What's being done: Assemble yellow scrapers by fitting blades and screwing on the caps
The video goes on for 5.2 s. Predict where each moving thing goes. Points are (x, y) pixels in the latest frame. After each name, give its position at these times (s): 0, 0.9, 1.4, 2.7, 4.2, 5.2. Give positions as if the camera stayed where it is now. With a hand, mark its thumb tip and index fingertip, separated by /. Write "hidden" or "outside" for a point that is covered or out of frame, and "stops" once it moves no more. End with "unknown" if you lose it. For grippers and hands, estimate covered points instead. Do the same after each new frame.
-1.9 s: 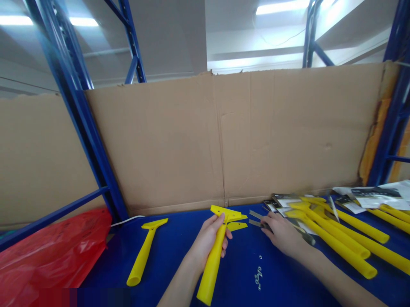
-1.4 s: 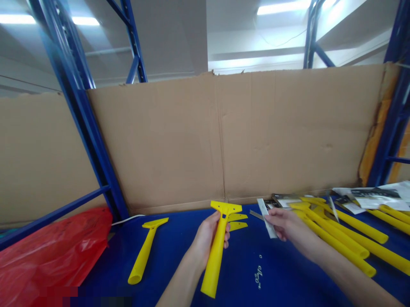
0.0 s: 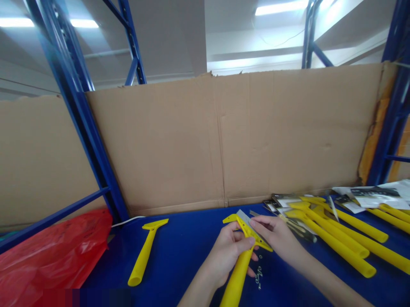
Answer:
yellow scraper handle: (240, 269) (234, 276) (243, 269) (256, 264) (249, 277) (256, 275)
metal scraper blade: (249, 223) (241, 225) (239, 220) (248, 212) hidden hidden
yellow scraper cap: hidden hidden hidden (236, 231) (246, 230) (249, 232)
left hand: (259, 239)/(254, 229) (246, 218)/(248, 229) (238, 216)/(239, 222) (232, 232)/(229, 230) (248, 231)/(252, 230) (247, 237)/(254, 238)
right hand: (248, 222)/(245, 228) (242, 227)/(245, 242) (247, 222)/(252, 231) (256, 216)/(260, 223) (243, 232)/(247, 244) (255, 229)/(251, 239)

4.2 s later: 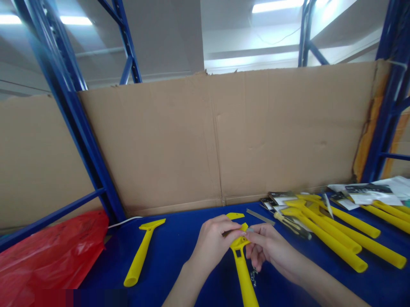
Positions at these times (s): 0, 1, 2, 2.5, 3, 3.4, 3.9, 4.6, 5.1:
yellow scraper handle: (244, 275) (252, 273) (263, 265) (264, 261) (257, 263) (257, 262) (272, 257) stops
metal scraper blade: hidden hidden (248, 220) (244, 217) (243, 216) (242, 215) (252, 206) stops
left hand: (244, 230)/(247, 228) (242, 235)/(250, 236) (245, 243)/(248, 227) (242, 230)/(239, 218) (240, 219)/(238, 224) (237, 219)/(237, 223) (244, 243)/(244, 244) (251, 272)/(250, 271) (232, 244)/(235, 240)
right hand: (239, 230)/(243, 242) (250, 227)/(247, 237) (246, 223)/(248, 229) (246, 220)/(243, 221) (245, 219)/(242, 221) (240, 223)/(241, 239) (250, 216)/(251, 226) (250, 218)/(252, 228) (253, 214)/(254, 224)

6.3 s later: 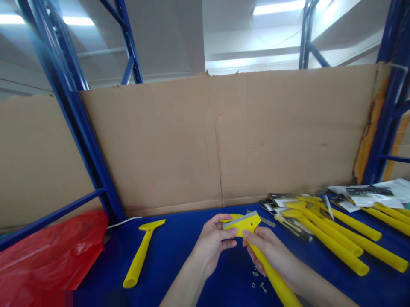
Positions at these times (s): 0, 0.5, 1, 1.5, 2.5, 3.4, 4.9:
yellow scraper handle: (267, 267) (271, 265) (270, 265) (278, 260) (280, 261) (279, 261) (296, 258)
left hand: (239, 229)/(232, 219) (244, 228)/(241, 226) (243, 229)/(242, 223) (241, 234)/(248, 227) (233, 228)/(237, 215) (238, 234)/(241, 220) (238, 240)/(246, 232)
right hand: (242, 229)/(244, 240) (243, 228)/(246, 240) (242, 228)/(246, 242) (247, 225)/(250, 240) (248, 224)/(250, 240) (248, 226)/(249, 239) (253, 222)/(256, 243)

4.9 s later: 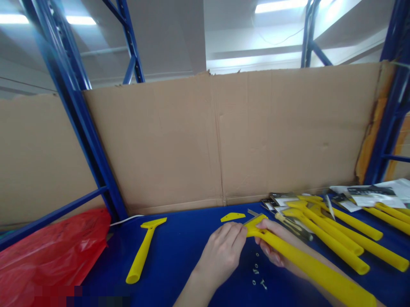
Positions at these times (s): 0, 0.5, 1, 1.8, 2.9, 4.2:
yellow scraper handle: (296, 256) (243, 192) (222, 199) (231, 198) (227, 200) (217, 197)
metal scraper blade: hidden hidden (236, 226) (240, 238) (244, 229) hidden
yellow scraper cap: hidden hidden (234, 221) hidden (242, 224) (226, 219)
yellow and black screwdriver: (297, 229) (297, 229) (297, 229) (297, 229) (295, 227) (256, 230)
small metal screw: (256, 271) (256, 271) (248, 253) (238, 229) (235, 230) (224, 225)
left hand: (239, 238)/(247, 230) (231, 225)/(235, 224) (233, 226)/(230, 227) (247, 230)/(240, 233) (238, 231)/(237, 232) (228, 225)/(225, 225)
right hand: (254, 221)/(257, 241) (253, 220)/(256, 236) (257, 270)/(254, 274) (238, 229)/(237, 232) (257, 214)/(258, 215) (257, 232)/(251, 228)

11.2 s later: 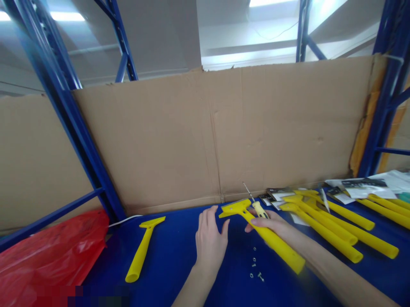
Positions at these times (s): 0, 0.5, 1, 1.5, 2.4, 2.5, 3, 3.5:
yellow scraper handle: (267, 235) (267, 237) (260, 251) (260, 253) (265, 241) (256, 216) (208, 201) (208, 202)
metal scraper blade: (234, 202) (234, 203) hidden hidden hidden hidden (227, 229) (227, 230)
yellow and black screwdriver: (259, 210) (260, 211) (250, 224) (248, 225) (253, 215) (263, 215) (260, 233) (255, 250)
left hand: (222, 217)/(219, 207) (256, 280)/(256, 279) (230, 214)/(228, 217) (232, 222)/(229, 218) (228, 229)/(240, 220) (228, 228)/(238, 222) (227, 222)/(228, 216) (227, 223)/(228, 218)
right hand: (251, 220)/(247, 213) (250, 221)/(248, 213) (244, 241)/(238, 226) (242, 242)/(235, 229) (246, 221)/(237, 222) (255, 205)/(247, 214) (254, 248)/(263, 248) (255, 262)/(257, 267)

